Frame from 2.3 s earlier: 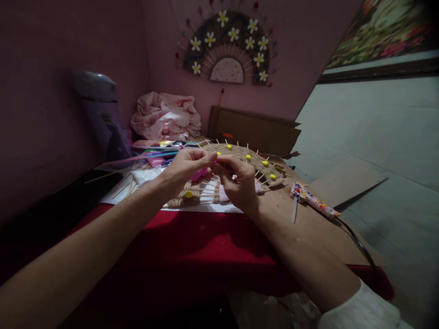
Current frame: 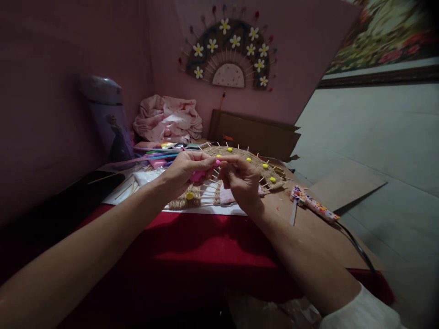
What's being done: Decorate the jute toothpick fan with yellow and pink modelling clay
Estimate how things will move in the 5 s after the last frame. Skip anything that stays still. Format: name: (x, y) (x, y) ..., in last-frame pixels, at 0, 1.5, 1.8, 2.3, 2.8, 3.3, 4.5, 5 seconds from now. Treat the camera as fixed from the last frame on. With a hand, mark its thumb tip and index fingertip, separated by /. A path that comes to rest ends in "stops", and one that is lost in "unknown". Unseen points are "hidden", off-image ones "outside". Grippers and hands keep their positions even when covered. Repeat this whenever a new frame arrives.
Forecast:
right hand: (221, 162)/(217, 161) (219, 162)/(217, 165) (219, 162)/(217, 162) (217, 164)/(216, 162) (217, 165)/(216, 163) (215, 167)/(213, 166) stops

